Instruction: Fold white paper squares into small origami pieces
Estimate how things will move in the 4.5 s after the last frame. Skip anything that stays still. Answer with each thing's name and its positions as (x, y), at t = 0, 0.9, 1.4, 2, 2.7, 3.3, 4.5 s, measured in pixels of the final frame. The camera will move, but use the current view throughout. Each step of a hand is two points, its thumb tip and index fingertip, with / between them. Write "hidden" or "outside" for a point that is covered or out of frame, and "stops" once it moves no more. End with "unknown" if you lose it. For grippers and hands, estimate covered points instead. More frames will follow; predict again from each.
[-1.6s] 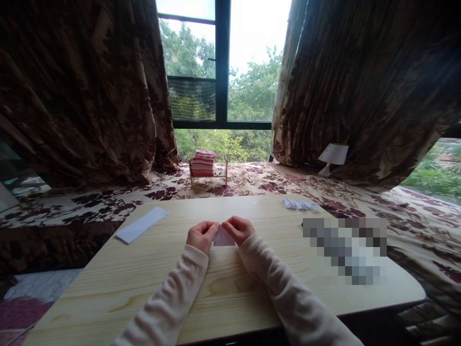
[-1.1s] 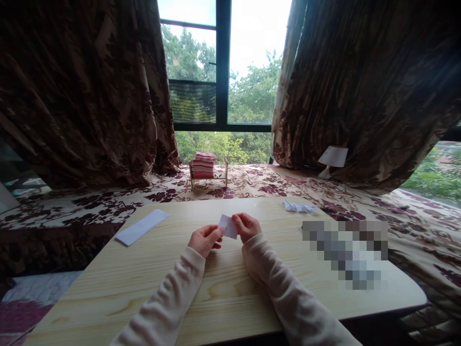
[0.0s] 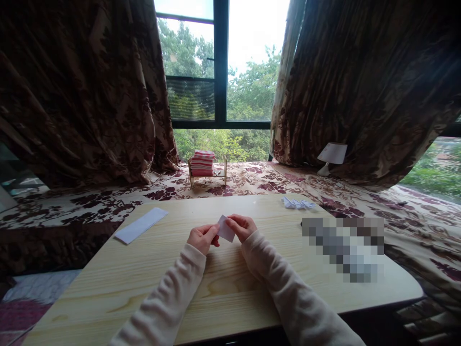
creased white origami paper: (225, 229) (223, 228) (221, 226) (220, 226) (219, 235) (216, 227) (225, 229)
left hand: (221, 225)/(221, 235) (218, 225)/(219, 230) (215, 222)/(214, 232) (217, 221)/(216, 234) (218, 221)/(218, 227) (209, 215)/(209, 223) (217, 223)/(219, 231)
right hand: (226, 220)/(223, 224) (225, 217)/(225, 225) (224, 217)/(228, 228) (222, 219)/(228, 231) (220, 223)/(223, 233) (222, 222)/(225, 230) (234, 210)/(233, 226)

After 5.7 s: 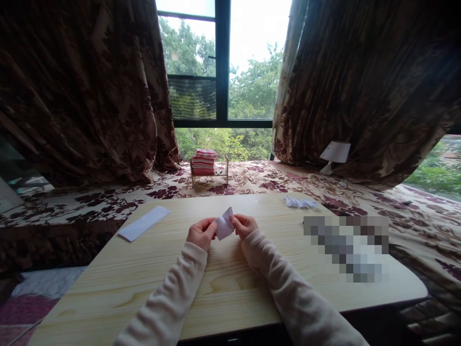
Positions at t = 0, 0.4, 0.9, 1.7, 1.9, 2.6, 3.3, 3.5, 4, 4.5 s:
creased white origami paper: (225, 225) (226, 222) (225, 223) (216, 221) (214, 220) (210, 216) (214, 223) (207, 221) (220, 251) (235, 276)
left hand: (218, 222)/(220, 220) (220, 228)/(223, 214) (218, 222)/(218, 214) (210, 217)/(210, 220) (208, 215)/(209, 218) (205, 213)/(206, 216) (209, 214)/(209, 217) (201, 212)/(204, 217) (212, 240)/(211, 239) (228, 316)/(240, 301)
right hand: (228, 217)/(226, 224) (231, 217)/(228, 219) (230, 226)/(226, 220) (229, 219)/(225, 219) (225, 223)/(224, 219) (212, 239)/(204, 238) (219, 237)/(214, 233) (221, 237)/(215, 237) (240, 267)/(231, 273) (251, 307)/(243, 309)

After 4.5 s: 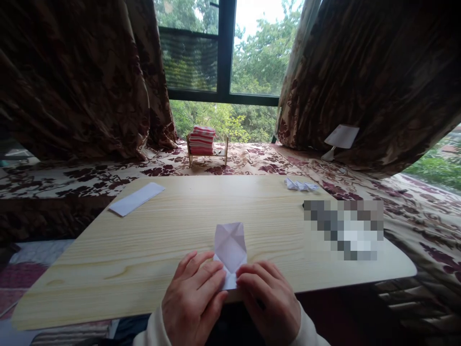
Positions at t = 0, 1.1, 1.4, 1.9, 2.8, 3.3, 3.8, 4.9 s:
creased white origami paper: (230, 254) (228, 264) (229, 264) (228, 265) (226, 268) (225, 271) (222, 272) (221, 274)
left hand: (220, 291)/(233, 278) (223, 266)/(231, 255) (226, 265)/(231, 252) (226, 266)/(233, 254) (217, 246)/(218, 249) (218, 246)/(221, 253) (208, 256)/(213, 257) (211, 256)/(216, 258)
right hand: (245, 283)/(236, 286) (234, 244)/(238, 251) (232, 244)/(235, 248) (234, 248)/(234, 250) (233, 248)/(237, 253) (231, 253)/(226, 251) (230, 254)/(231, 259) (228, 257)/(230, 261)

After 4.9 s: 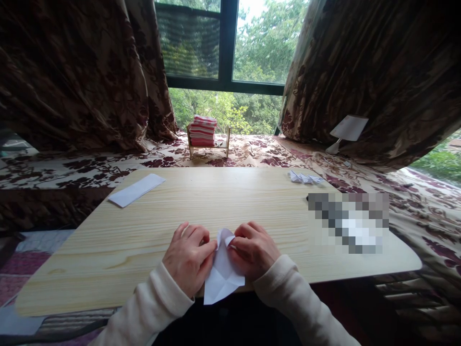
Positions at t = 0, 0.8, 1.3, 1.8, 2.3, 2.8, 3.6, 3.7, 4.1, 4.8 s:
creased white origami paper: (223, 266) (220, 268) (221, 270) (222, 267) (219, 271) (216, 264) (213, 265) (212, 266) (225, 263) (224, 268)
left hand: (213, 248)/(218, 250) (209, 254)/(213, 254) (208, 255)/(218, 251) (209, 255)/(222, 248) (206, 256)/(217, 245) (202, 277)/(214, 271) (197, 266)/(210, 252) (199, 255)/(211, 244) (213, 259)/(220, 249) (216, 260)/(221, 255)
right hand: (231, 249)/(232, 253) (226, 254)/(221, 250) (230, 252)/(224, 253) (234, 247)/(231, 243) (227, 238)/(221, 239) (220, 233)/(219, 236) (219, 235)/(219, 239) (219, 236)/(218, 240) (241, 249)/(241, 237) (233, 255)/(232, 251)

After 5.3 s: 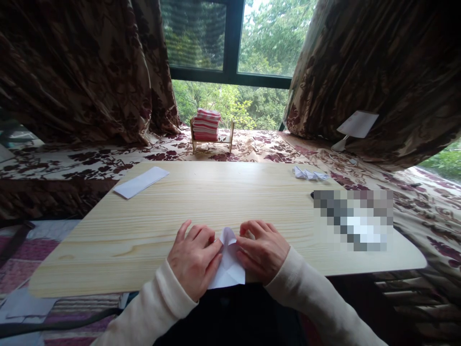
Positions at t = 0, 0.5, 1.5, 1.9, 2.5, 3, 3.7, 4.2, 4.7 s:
creased white origami paper: (228, 260) (228, 260) (228, 260) (233, 261) (236, 263) stops
left hand: (220, 251)/(224, 247) (219, 252)/(226, 246) (216, 260)/(225, 248) (227, 270)/(234, 254) (232, 268)/(235, 250) (232, 267)/(236, 249) stops
right hand: (239, 252)/(232, 244) (238, 254)/(232, 244) (238, 249)/(230, 240) (238, 249)/(229, 239) (245, 258)/(236, 245) (239, 244)/(236, 242) (236, 237)/(221, 225) (225, 235)/(224, 236) (230, 226)/(229, 228)

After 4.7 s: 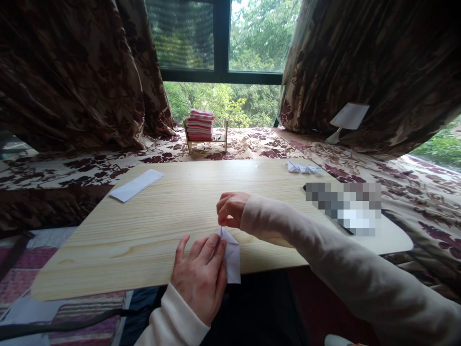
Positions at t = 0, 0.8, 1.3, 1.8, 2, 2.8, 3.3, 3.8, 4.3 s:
creased white origami paper: (230, 256) (220, 254) (220, 257) (225, 255) (221, 257) (218, 257) (223, 253) (231, 257) (232, 257)
left hand: (224, 260)/(230, 241) (203, 244)/(214, 230) (206, 250)/(217, 237) (217, 244)/(223, 232) (208, 251)/(216, 238) (197, 259)/(207, 247) (207, 255)/(217, 241) (227, 266)/(231, 242) (230, 265)/(232, 242)
right hand: (222, 222)/(222, 224) (232, 242)/(221, 239) (231, 245)/(221, 239) (233, 245)/(226, 244) (232, 245)/(221, 240) (235, 243)/(222, 240) (246, 243)/(230, 236) (241, 253)/(228, 241) (233, 245)/(226, 236)

